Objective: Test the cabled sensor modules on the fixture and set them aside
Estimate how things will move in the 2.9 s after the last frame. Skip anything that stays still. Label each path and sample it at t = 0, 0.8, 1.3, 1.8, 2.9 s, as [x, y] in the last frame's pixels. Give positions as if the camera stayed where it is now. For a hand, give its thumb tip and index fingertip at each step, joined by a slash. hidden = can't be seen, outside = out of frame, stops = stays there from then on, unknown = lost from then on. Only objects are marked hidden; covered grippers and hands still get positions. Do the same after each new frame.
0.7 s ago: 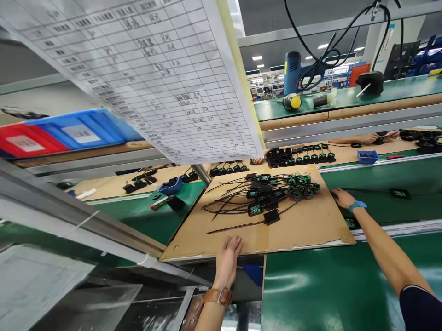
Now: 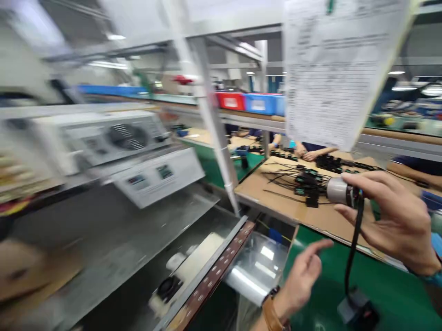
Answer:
black cabled sensor module with green display: [354, 248] outside [138, 324] outside [193, 314]
right hand: [338, 207]/[340, 175] [151, 296]/[160, 281] [162, 292]/[161, 286] outside outside

